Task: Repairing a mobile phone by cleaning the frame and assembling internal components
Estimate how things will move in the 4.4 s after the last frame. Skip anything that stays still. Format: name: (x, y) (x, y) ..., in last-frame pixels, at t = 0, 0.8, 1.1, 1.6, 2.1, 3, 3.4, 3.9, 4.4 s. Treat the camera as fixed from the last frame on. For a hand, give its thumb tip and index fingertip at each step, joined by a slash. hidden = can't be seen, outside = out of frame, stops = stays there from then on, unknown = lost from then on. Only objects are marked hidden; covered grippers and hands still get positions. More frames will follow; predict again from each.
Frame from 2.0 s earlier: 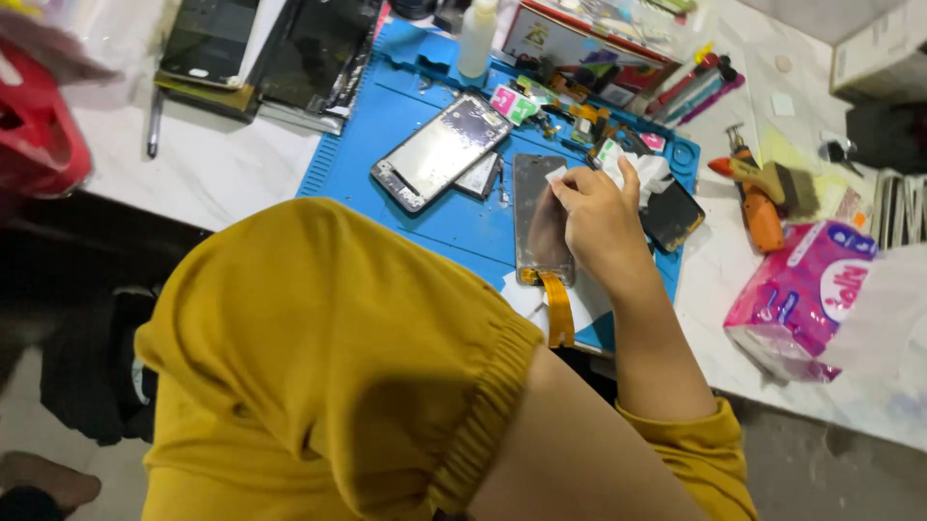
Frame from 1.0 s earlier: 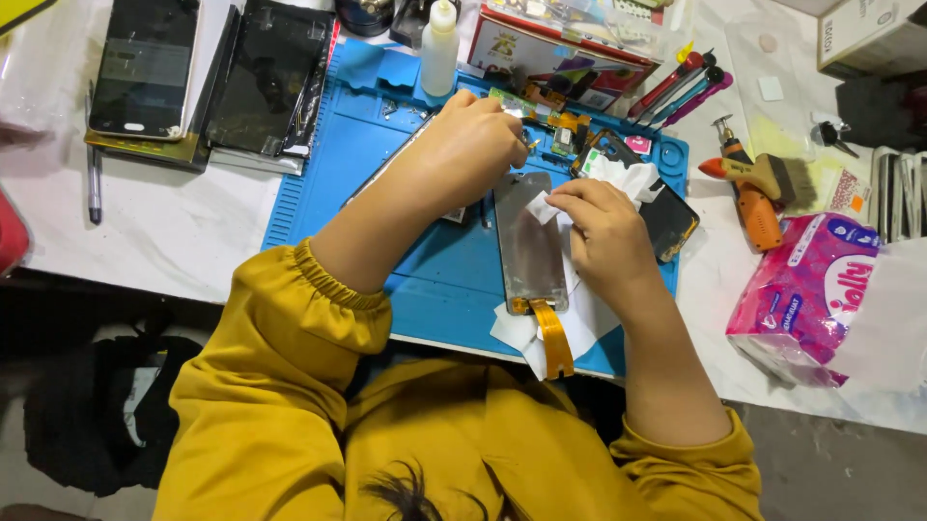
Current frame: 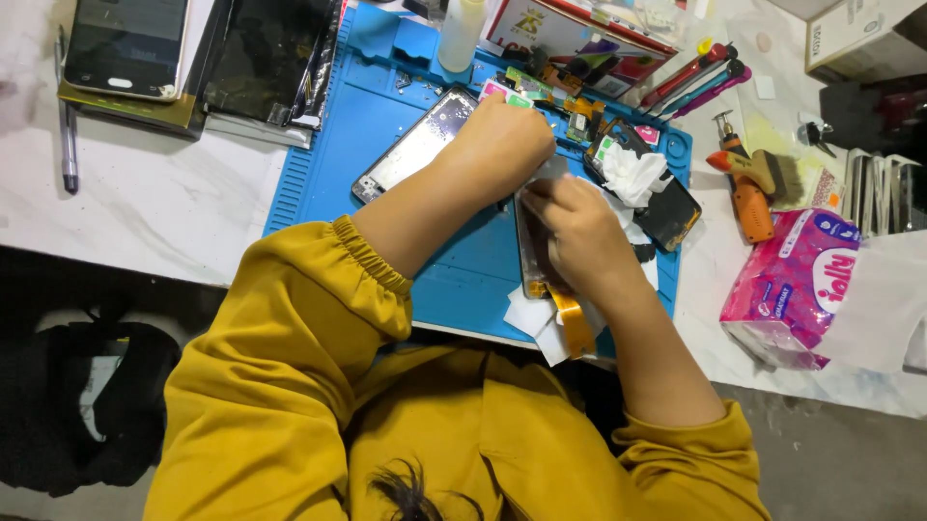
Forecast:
small white cleaning wipe: (530, 187) (547, 186) (532, 208) (525, 272) (526, 274) (524, 277) (525, 280) (527, 254) (522, 246)
left hand: (516, 158)/(522, 169) (508, 150)/(517, 169) (509, 149)/(517, 171) (521, 199)/(522, 171) (516, 192)/(522, 173) (515, 187)/(524, 174) (519, 197)/(525, 169) (520, 196)/(525, 168) (519, 188)/(527, 170)
right hand: (549, 210)/(522, 190) (566, 211)/(547, 197) (543, 218)/(536, 223) (546, 287)/(526, 278) (553, 301)/(525, 281) (536, 311)/(523, 289) (548, 303)/(527, 295) (554, 285)/(526, 267) (537, 270)/(520, 259)

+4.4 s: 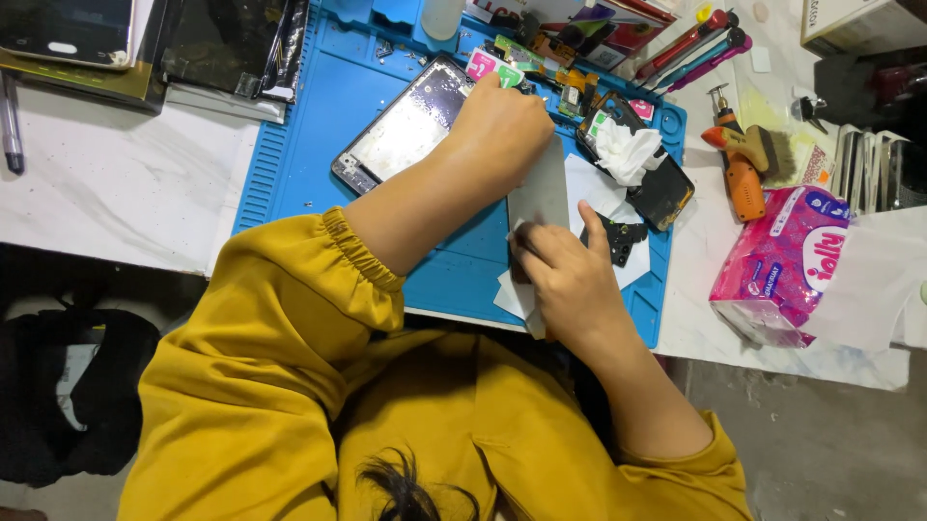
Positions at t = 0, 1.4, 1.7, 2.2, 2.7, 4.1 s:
small white cleaning wipe: (517, 232) (539, 257) (542, 256) (547, 254) (551, 252) hidden
right hand: (533, 256)/(515, 245) (556, 271)/(538, 270) (553, 277)/(528, 275) (558, 271)/(538, 269) (575, 264)/(553, 262) (548, 265)/(545, 264)

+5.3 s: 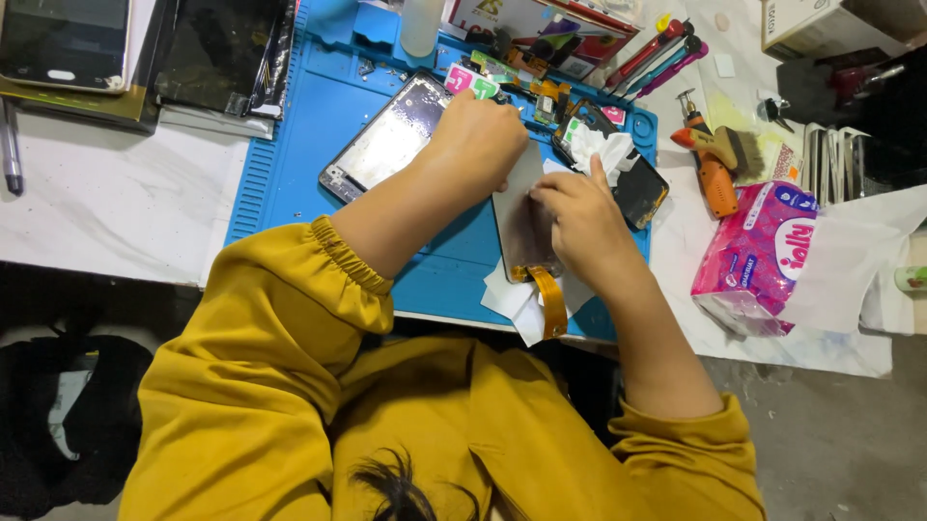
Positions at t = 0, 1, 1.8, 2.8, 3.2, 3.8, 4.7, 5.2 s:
small white cleaning wipe: (533, 187) hidden (536, 161) (538, 218) (537, 221) (536, 182) (536, 195) (545, 238)
right hand: (572, 216)/(534, 197) (540, 163)/(520, 155) (553, 170)/(532, 164) (542, 226)/(551, 229) (555, 213)/(554, 218) (559, 209)/(534, 191) (569, 232)/(535, 209) (570, 267)/(547, 246)

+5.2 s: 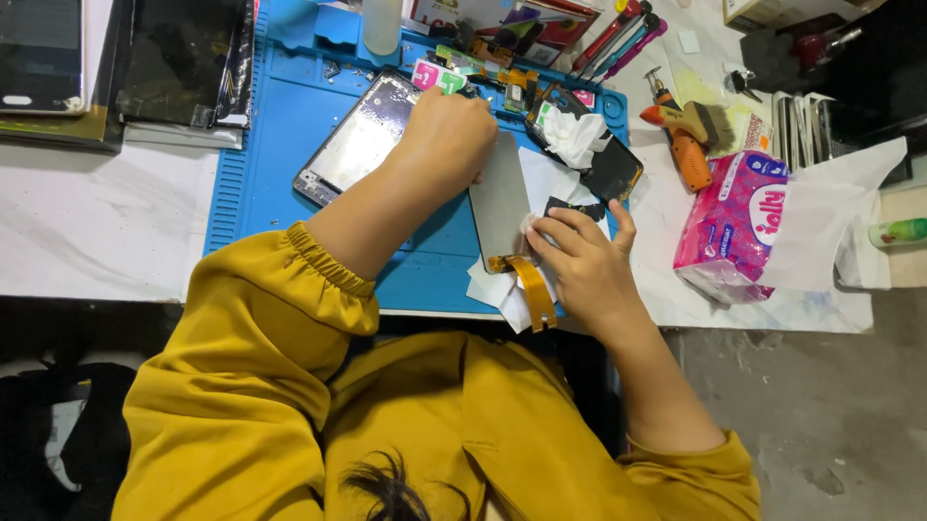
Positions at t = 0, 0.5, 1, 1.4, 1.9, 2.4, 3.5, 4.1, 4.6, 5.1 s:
small white cleaning wipe: (527, 224) (530, 232) (538, 248) (531, 236) (523, 215) (538, 249) (528, 223) (521, 239) (512, 238) (510, 236)
right hand: (554, 251)/(529, 233) (553, 254)/(530, 240) (567, 280)/(535, 266) (572, 270)/(533, 248) (550, 238)/(525, 226) (565, 276)/(536, 260) (560, 245)/(534, 237) (548, 243)/(522, 242) (540, 256)/(518, 245) (528, 255)/(507, 236)

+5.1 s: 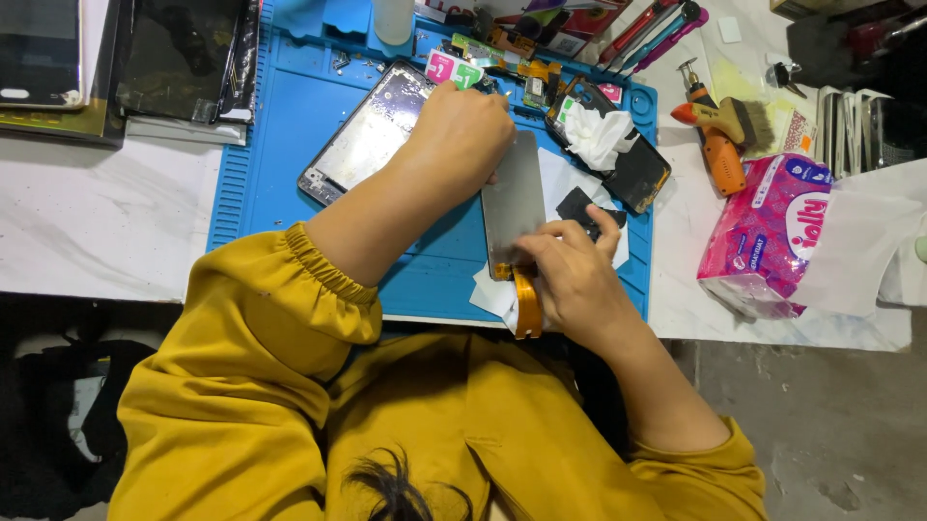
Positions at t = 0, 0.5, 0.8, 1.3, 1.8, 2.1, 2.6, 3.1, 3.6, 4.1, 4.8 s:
small white cleaning wipe: (523, 244) (521, 241) (528, 232) (526, 233) (528, 235) (534, 255) (521, 152) (530, 199) (522, 223) (518, 149) hidden
gray phone display panel with orange flex cable: (511, 203) (511, 205) (510, 205) (511, 205) (512, 204) (512, 206) (513, 207) (511, 207) (512, 207) (514, 207) (502, 219)
left hand: (492, 179)/(490, 143) (487, 172)/(492, 145) (490, 176)/(495, 142) (491, 179)/(498, 140) (487, 166)/(493, 146) (488, 167)/(497, 145) (493, 172)/(492, 151) (489, 164)/(493, 145) (486, 172)/(495, 140) (486, 141)/(507, 120) (493, 145)/(533, 94)
right hand: (542, 265)/(520, 245) (553, 270)/(518, 246) (571, 278)/(535, 235) (553, 251)/(526, 241) (556, 253)/(527, 244) (577, 284)/(531, 263) (558, 177)/(521, 163) (566, 228)/(529, 202) (550, 244)/(519, 233) (547, 166)/(518, 158) (525, 211)/(482, 187)

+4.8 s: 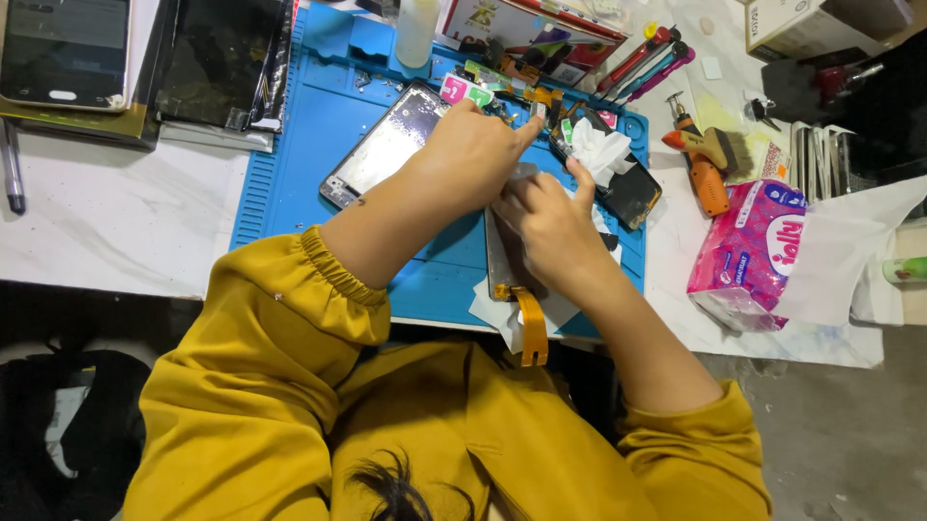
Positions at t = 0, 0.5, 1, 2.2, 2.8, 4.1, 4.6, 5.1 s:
small white cleaning wipe: hidden hidden (500, 280) (499, 264) (498, 275) (497, 275) (520, 197) (521, 174)
left hand: (504, 161)/(541, 116) (506, 164)/(538, 119) (490, 163)/(531, 125) (492, 165)/(505, 157) (493, 170)/(507, 157) (497, 166)/(506, 159) (488, 162)/(504, 154) (488, 156)/(519, 136)
right hand: (533, 223)/(493, 198) (527, 217)/(486, 197) (528, 290)/(501, 286) (518, 277)/(497, 264) (523, 288)/(499, 283) (525, 287)/(501, 286) (554, 238)/(521, 211) (536, 190)/(520, 184)

